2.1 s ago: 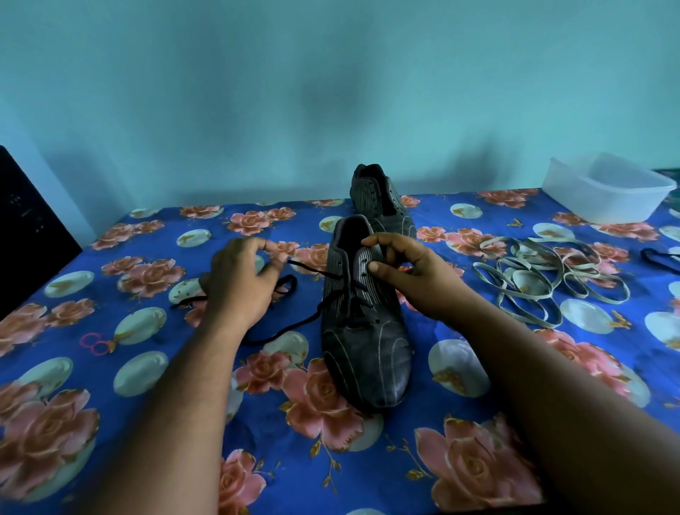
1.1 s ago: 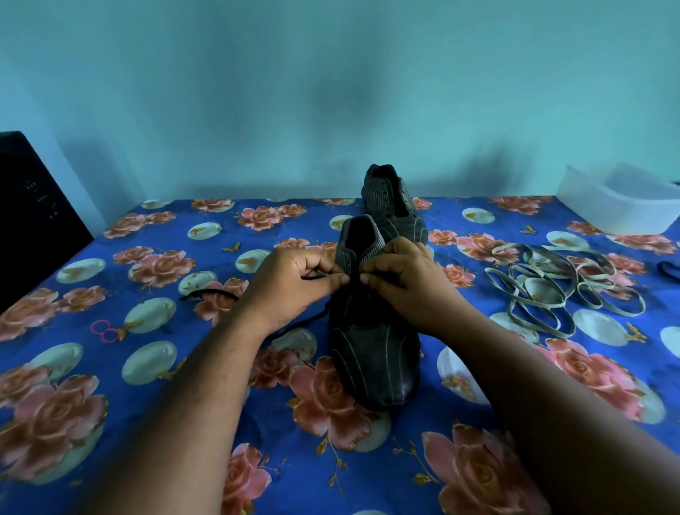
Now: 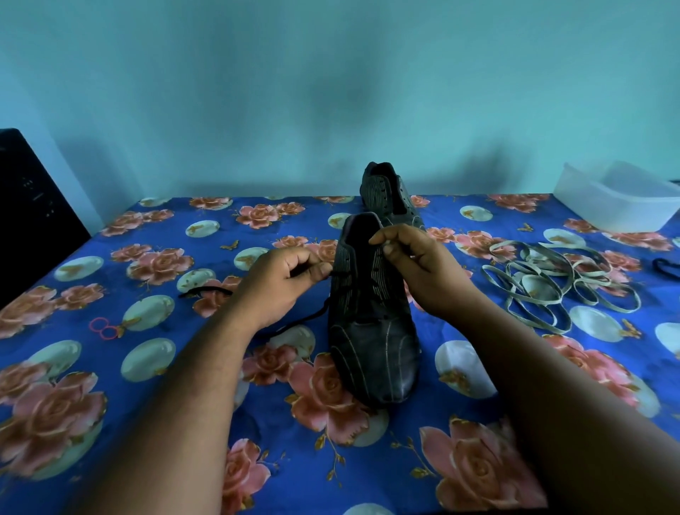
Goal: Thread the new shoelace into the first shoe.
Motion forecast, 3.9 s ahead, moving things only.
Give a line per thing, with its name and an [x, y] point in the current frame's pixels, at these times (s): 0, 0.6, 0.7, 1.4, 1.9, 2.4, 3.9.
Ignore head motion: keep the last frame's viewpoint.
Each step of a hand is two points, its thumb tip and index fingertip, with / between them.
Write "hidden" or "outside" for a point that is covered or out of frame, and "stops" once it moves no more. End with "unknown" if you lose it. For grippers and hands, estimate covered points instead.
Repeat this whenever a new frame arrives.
black shoelace: [327, 278] [294, 279] [285, 283] [287, 336] [280, 328] [359, 271] [366, 273]
left hand: [330, 264]/[328, 274] [270, 251]/[268, 254] [251, 261]/[258, 264] [277, 336]/[246, 365] [250, 312]/[227, 326] [371, 263]/[374, 240] [362, 266]/[367, 263]
right hand: [387, 248]/[373, 244] [390, 257]/[367, 237] [397, 259]/[371, 237] [394, 261]/[370, 246] [404, 252]/[382, 243] [390, 256]/[369, 242] [388, 258]/[375, 236]

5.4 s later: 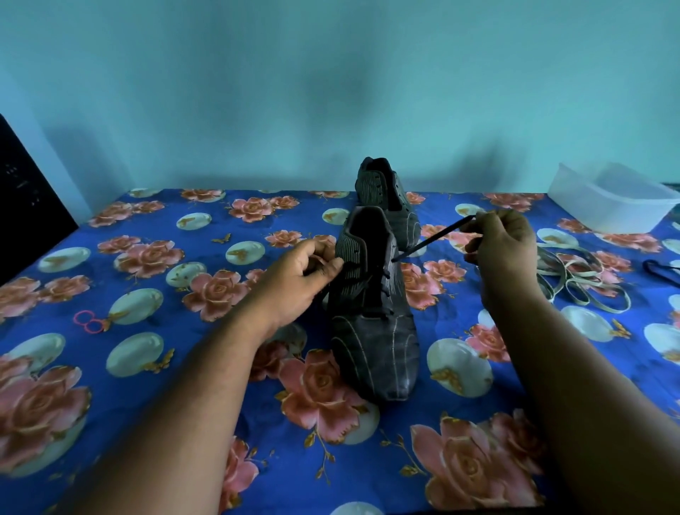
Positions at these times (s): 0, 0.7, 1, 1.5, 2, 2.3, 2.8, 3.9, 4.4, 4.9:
black shoelace: [409, 253] [378, 265] [411, 245] [377, 262] [385, 258] [375, 264] [375, 265] [374, 265] [374, 265] [369, 273]
left hand: [341, 260]/[337, 263] [336, 255]/[341, 267] [331, 257]/[338, 266] [342, 263]/[334, 275] [347, 261]/[341, 245] [357, 274]/[357, 261] [356, 271]/[349, 269] [356, 269]/[359, 256] [362, 265]/[361, 258] [362, 262]/[359, 262]
right hand: [483, 218]/[477, 220] [387, 264]/[387, 256] [442, 229]/[443, 233] [387, 264]/[386, 251] [403, 251]/[402, 243] [394, 260]/[391, 246] [389, 261]/[387, 251] [393, 258]/[393, 255] [395, 256]/[394, 253] [379, 264]/[383, 266]

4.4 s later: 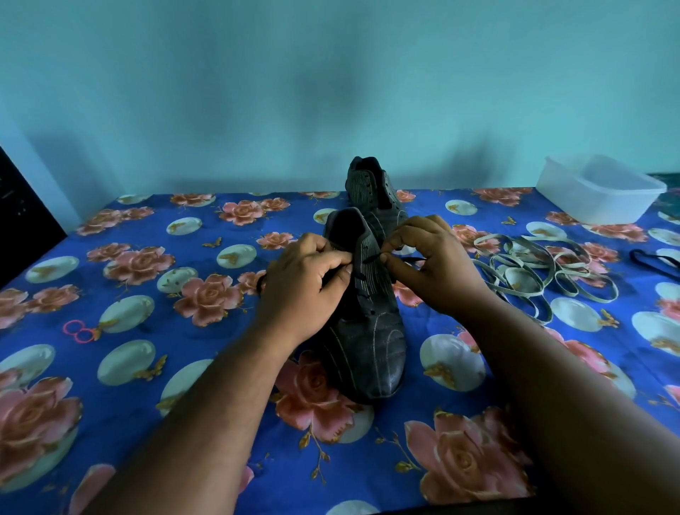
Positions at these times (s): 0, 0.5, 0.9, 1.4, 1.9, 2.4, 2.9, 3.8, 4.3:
black shoelace: [364, 264] [359, 272] [362, 273] [361, 273] [365, 268] [359, 266] [361, 264] [390, 287] [381, 277]
left hand: [352, 264]/[351, 258] [352, 262]/[350, 262] [342, 275]/[339, 274] [333, 262]/[345, 233] [342, 267]/[328, 255] [312, 268]/[314, 276] [316, 256]/[292, 298] [325, 256]/[337, 236] [332, 264]/[338, 243]
right hand: [385, 254]/[384, 252] [369, 263]/[374, 264] [378, 257]/[378, 262] [374, 261]/[376, 263] [377, 251]/[380, 260] [379, 252]/[383, 260] [403, 237]/[409, 255] [427, 262]/[441, 271] [385, 239]/[385, 245]

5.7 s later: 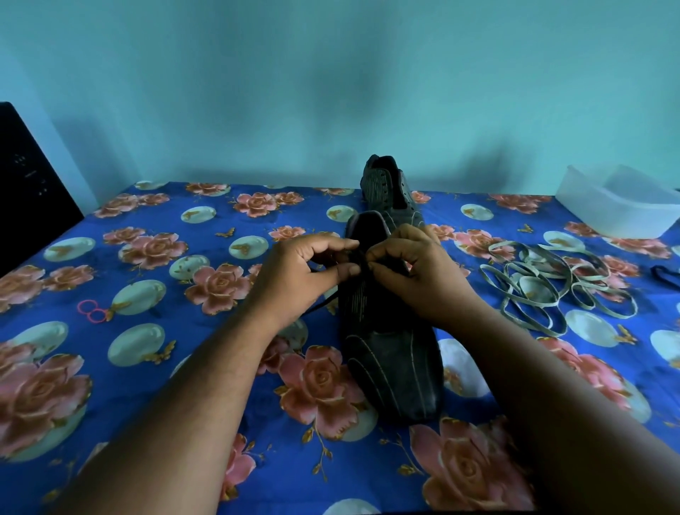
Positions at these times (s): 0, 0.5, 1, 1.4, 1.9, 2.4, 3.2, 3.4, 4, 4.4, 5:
black shoelace: [359, 268] [347, 280] [315, 262] [343, 272] [312, 256] [351, 277] [350, 273] [351, 273] [352, 274] [352, 274] [322, 266]
left hand: [358, 268]/[359, 237] [348, 263]/[352, 262] [268, 228]/[275, 233] [348, 257]/[347, 271] [279, 214]/[281, 229] [357, 258]/[349, 269] [353, 259]/[351, 265] [351, 264]/[352, 258] [358, 265]/[350, 271] [353, 270]/[356, 262] [298, 261]/[301, 256]
right hand: [372, 266]/[366, 259] [396, 243]/[379, 238] [392, 251]/[381, 242] [392, 252]/[382, 242] [392, 251]/[382, 241] [384, 255]/[376, 243] [372, 263]/[367, 259] [368, 263]/[364, 259] [370, 258]/[364, 258] [371, 260]/[366, 259] [380, 250]/[368, 252]

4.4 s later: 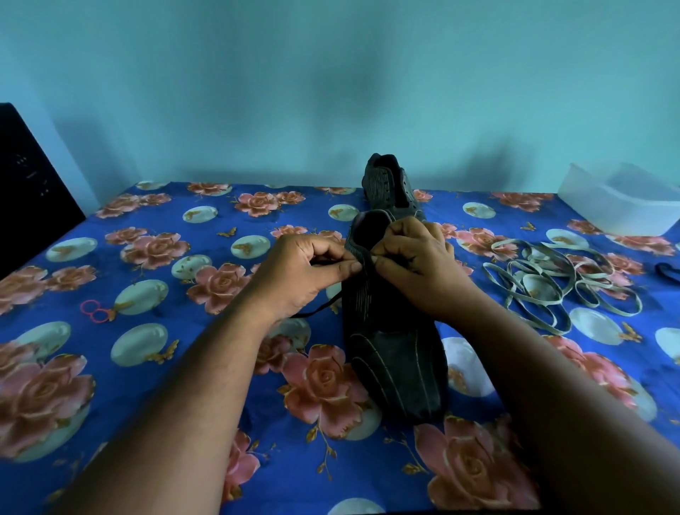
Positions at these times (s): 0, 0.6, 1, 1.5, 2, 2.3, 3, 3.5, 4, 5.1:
black shoelace: [355, 273] [324, 265] [289, 264] [291, 264] [308, 276] [330, 285] [367, 254] [423, 234] [441, 246] [402, 242]
left hand: [356, 269]/[358, 261] [300, 260]/[303, 255] [215, 257]/[232, 243] [229, 242]/[237, 235] [284, 241]/[279, 232] [355, 295]/[338, 299] [363, 244]/[376, 238] [388, 268]/[381, 265] [385, 271]/[375, 274] [392, 239]/[395, 228]
right hand: [374, 258]/[369, 258] [383, 248]/[371, 250] [398, 239]/[384, 243] [391, 244]/[379, 243] [396, 241]/[387, 232] [411, 227]/[402, 227] [380, 250]/[374, 251] [480, 177]/[460, 197] [526, 203]/[510, 215] [408, 227]/[406, 226]

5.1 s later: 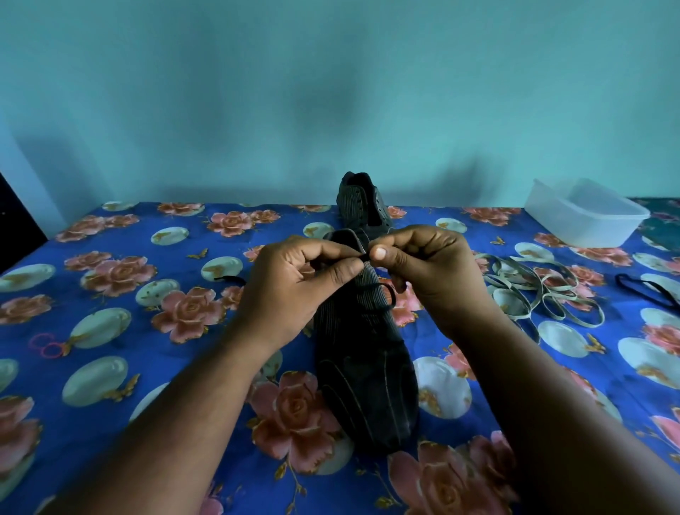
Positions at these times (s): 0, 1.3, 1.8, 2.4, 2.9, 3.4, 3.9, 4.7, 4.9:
black shoelace: [369, 265] [364, 275] [361, 273] [358, 280] [358, 282] [358, 282] [381, 266] [387, 292] [367, 282]
left hand: [358, 263]/[362, 252] [351, 269]/[354, 263] [352, 266]/[350, 268] [351, 268]/[351, 272] [357, 278]/[362, 272] [354, 282]/[358, 276] [320, 269]/[320, 271] [316, 283]/[315, 291] [329, 287]/[320, 297]
right hand: [374, 250]/[373, 249] [365, 269]/[364, 264] [368, 261]/[360, 254] [374, 271]/[365, 262] [373, 275]/[363, 256] [373, 283]/[370, 275] [415, 235]/[413, 235] [422, 231]/[429, 227] [374, 283]/[379, 278]

